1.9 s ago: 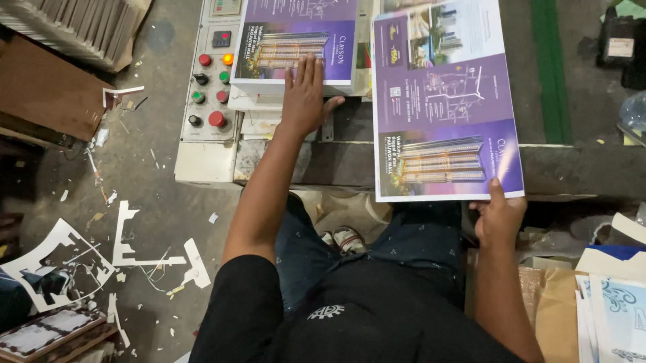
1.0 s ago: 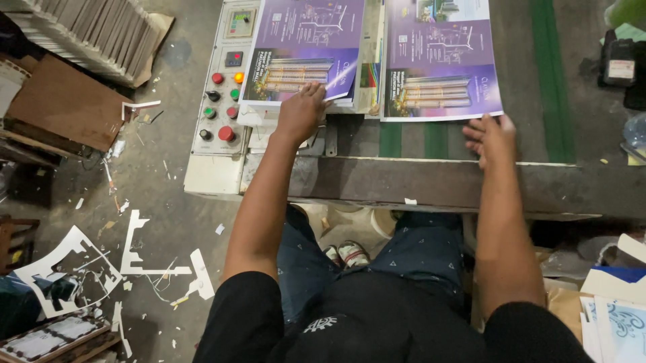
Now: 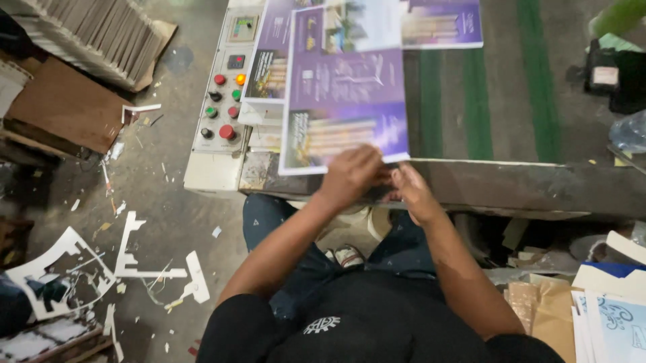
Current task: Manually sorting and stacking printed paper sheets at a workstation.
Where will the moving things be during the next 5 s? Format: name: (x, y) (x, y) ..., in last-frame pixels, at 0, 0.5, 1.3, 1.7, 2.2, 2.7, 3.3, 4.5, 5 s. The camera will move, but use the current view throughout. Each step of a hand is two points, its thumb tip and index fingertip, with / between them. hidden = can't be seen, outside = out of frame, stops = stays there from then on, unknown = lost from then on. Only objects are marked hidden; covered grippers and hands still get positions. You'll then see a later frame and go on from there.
purple printed brochure sheet: (345, 83) (429, 92) (436, 13) outside outside hidden hidden hidden hidden
purple printed brochure sheet: (271, 45) (271, 45) (313, 34) (301, 28) (386, 60) (442, 73) (439, 29) hidden hidden
purple printed brochure sheet: hidden hidden hidden (303, 41) (303, 41) (303, 41) (322, 5) (454, 12) (443, 25)
left hand: (377, 169)/(378, 155) (337, 115)/(327, 93) (312, 102)/(313, 99) (305, 73)/(309, 75) (381, 152)/(381, 137) (323, 115)/(314, 89) (322, 114)/(322, 96) (387, 143)/(387, 118) (322, 127)/(317, 105)
right hand: (395, 171)/(386, 164) (479, 169)/(479, 164) (467, 85)/(466, 83) (416, 139)/(414, 130) (424, 141)/(417, 138) (486, 145)/(479, 143) (476, 87)/(469, 90) (459, 138)/(458, 132) (470, 106)/(468, 102)

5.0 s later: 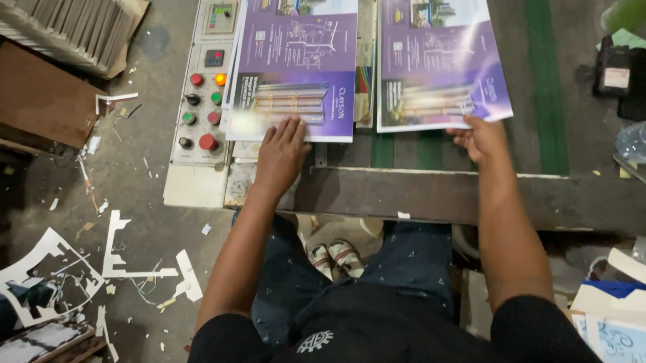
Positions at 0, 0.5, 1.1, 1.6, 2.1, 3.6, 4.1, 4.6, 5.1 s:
purple printed brochure sheet: (440, 52) outside outside outside hidden hidden hidden hidden hidden
purple printed brochure sheet: (295, 54) (295, 54) (294, 42) (394, 51) (449, 34) hidden hidden hidden hidden
purple printed brochure sheet: hidden hidden hidden outside outside (450, 66) (442, 25) (450, 6) hidden
purple printed brochure sheet: hidden hidden hidden hidden hidden (302, 41) (302, 32) (357, 69) (456, 88)
left hand: (308, 146)/(301, 122) (294, 141)/(300, 120) (286, 118)/(290, 101) (402, 153)/(402, 129) (323, 111)/(310, 88) (319, 119)/(307, 96) (304, 104)/(306, 96) (398, 165)/(397, 147) (316, 119)/(304, 96)
right hand: (467, 115)/(465, 109) (462, 50)/(458, 51) (456, 24)/(451, 31) (436, 127)/(433, 120) (476, 94)/(476, 90) (498, 136)/(498, 131) (478, 79)/(473, 78) (406, 148)/(397, 142) (495, 163)/(494, 159)

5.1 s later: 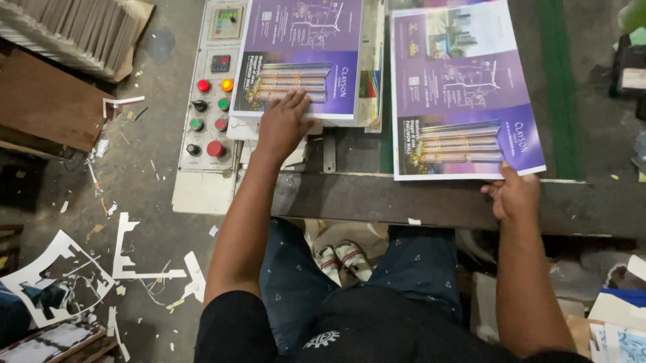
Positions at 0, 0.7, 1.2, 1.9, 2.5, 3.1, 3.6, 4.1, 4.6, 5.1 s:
purple printed brochure sheet: (460, 89) (456, 39) (456, 39) hidden hidden hidden hidden hidden hidden hidden
purple printed brochure sheet: (299, 40) (301, 44) (372, 80) (452, 101) (438, 54) outside outside hidden hidden hidden
purple printed brochure sheet: hidden hidden (284, 53) (284, 53) (288, 60) (274, 23) (323, 49) (444, 82) (435, 40) outside
left hand: (318, 121)/(306, 97) (302, 99)/(303, 96) (402, 180)/(399, 167) (319, 121)/(305, 97) (304, 105)/(306, 98) (302, 115)/(304, 109) (384, 149)/(379, 130) (326, 121)/(306, 93) (319, 117)/(308, 112) (318, 113)/(306, 108)
right hand: (501, 163)/(500, 159) (482, 121)/(477, 120) (414, 161)/(403, 162) (482, 179)/(478, 174) (468, 143)/(469, 136) (423, 82)/(440, 60) (398, 130)/(394, 150) (491, 150)/(490, 145) (477, 103)/(472, 102) (456, 115)/(453, 109)

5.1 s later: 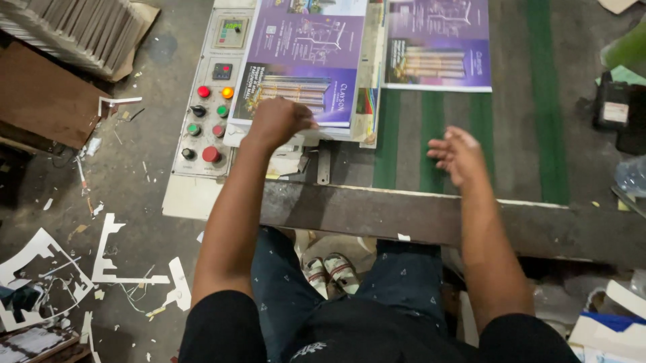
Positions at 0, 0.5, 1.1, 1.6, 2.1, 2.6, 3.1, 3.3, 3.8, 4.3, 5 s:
purple printed brochure sheet: (303, 48) (356, 91) (443, 96) (439, 56) (439, 33) (439, 33) hidden hidden hidden hidden hidden
purple printed brochure sheet: hidden (277, 83) (277, 83) (301, 45) (298, 50) (339, 104) (434, 93) (439, 99) (430, 71) (445, 38) (435, 11)
purple printed brochure sheet: hidden hidden hidden hidden hidden (299, 63) (299, 63) (299, 63) (313, 60) (328, 37) (339, 7)
left hand: (316, 124)/(305, 118) (385, 180)/(382, 167) (316, 133)/(308, 114) (320, 130)/(311, 128) (308, 108)/(297, 115) (374, 186)/(377, 171) (329, 149)/(309, 118) (321, 143)/(311, 122) (315, 131)/(311, 130) (317, 132)/(314, 128) (303, 129)/(310, 117)
right hand: (449, 134)/(446, 128) (399, 161)/(380, 165) (480, 170)/(474, 167) (472, 114)/(464, 113) (439, 144)/(436, 137) (390, 169)/(378, 164) (478, 171)/(476, 167) (481, 165)/(475, 165) (467, 132)/(465, 129) (472, 77)/(475, 76) (466, 23)/(462, 29)

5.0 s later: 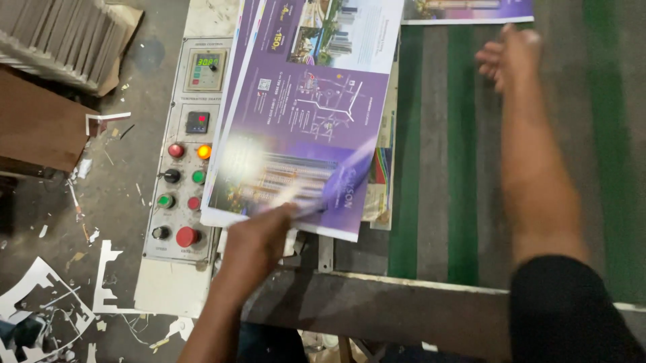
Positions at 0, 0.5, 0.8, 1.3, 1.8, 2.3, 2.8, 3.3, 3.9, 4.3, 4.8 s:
purple printed brochure sheet: (311, 109) (467, 95) (497, 64) (468, 23) (536, 34) hidden hidden hidden hidden hidden hidden
purple printed brochure sheet: hidden (302, 134) (302, 134) (298, 123) (411, 115) (475, 109) (480, 62) (476, 54) hidden hidden hidden
purple printed brochure sheet: hidden hidden hidden hidden (262, 187) (262, 187) (287, 156) (278, 182) (486, 149) (485, 113) (479, 72)
left hand: (285, 224)/(292, 208) (425, 215)/(428, 182) (319, 231)/(305, 187) (286, 225)/(284, 213) (399, 239)/(406, 220) (324, 229)/(300, 192) (301, 216)/(309, 201) (279, 196)/(277, 196) (322, 229)/(294, 192) (295, 223)/(294, 214) (292, 226)/(294, 217)
right hand: (511, 29)/(505, 33) (469, 155)/(468, 142) (510, 129)/(504, 122) (493, 50)/(483, 54) (420, 202)/(413, 194) (509, 184)/(501, 177) (511, 113)/(503, 112) (443, 205)/(436, 190) (522, 219)/(516, 209) (509, 171)/(503, 166) (500, 150)/(507, 136)

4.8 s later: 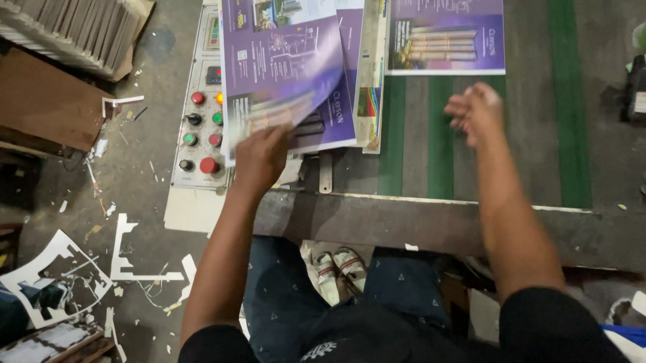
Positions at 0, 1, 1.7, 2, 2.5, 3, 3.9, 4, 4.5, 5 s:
purple printed brochure sheet: (283, 63) (451, 89) (477, 132) (477, 132) hidden hidden hidden hidden hidden hidden
purple printed brochure sheet: (341, 101) (292, 69) (340, 91) (407, 115) (457, 120) (448, 76) hidden hidden hidden hidden
purple printed brochure sheet: hidden hidden (263, 175) (263, 175) (301, 156) (291, 196) (393, 236) (383, 246) (429, 110) (445, 83)
left hand: (290, 137)/(293, 130) (291, 157)/(295, 146) (343, 175)/(348, 160) (384, 210)/(382, 190) (283, 171)/(289, 161) (294, 195)/(308, 178) (354, 172)/(356, 161) (360, 180)/(363, 169) (331, 162)/(303, 123) (306, 133)/(303, 131)
right hand: (467, 92)/(474, 83) (470, 148)/(466, 146) (411, 177)/(409, 159) (451, 191)/(451, 180) (481, 193)/(480, 187) (471, 175)/(476, 165) (436, 212)/(415, 207) (416, 211)/(394, 201) (444, 142)/(436, 143) (452, 129)/(446, 133)

